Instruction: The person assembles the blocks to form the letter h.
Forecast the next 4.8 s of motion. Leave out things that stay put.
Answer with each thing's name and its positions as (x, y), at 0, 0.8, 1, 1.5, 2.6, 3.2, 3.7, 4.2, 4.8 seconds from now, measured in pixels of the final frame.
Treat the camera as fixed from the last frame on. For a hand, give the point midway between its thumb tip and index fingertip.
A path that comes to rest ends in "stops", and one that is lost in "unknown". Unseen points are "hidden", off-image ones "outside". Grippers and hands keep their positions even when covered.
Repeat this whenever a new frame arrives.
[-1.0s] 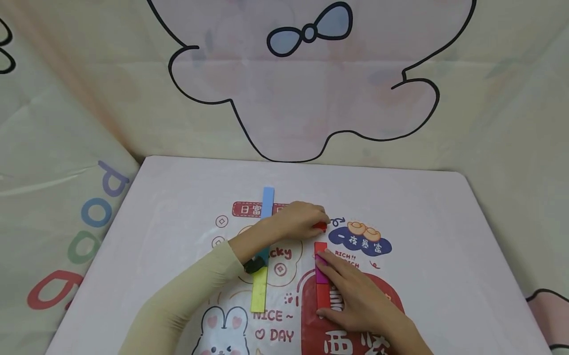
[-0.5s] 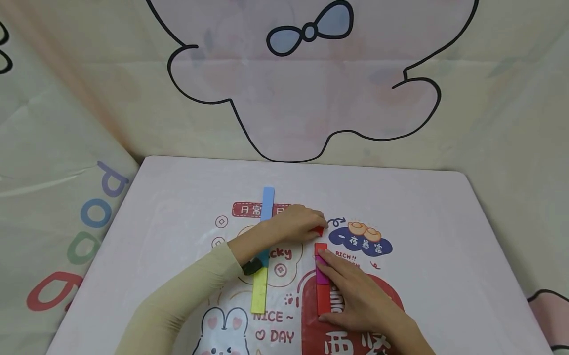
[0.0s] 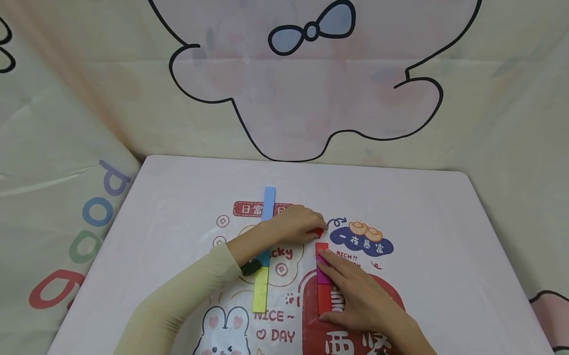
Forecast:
left hand: (327, 236) (326, 237) (326, 237) (325, 237) (326, 238) (324, 238) (310, 232) (281, 234) (254, 243)

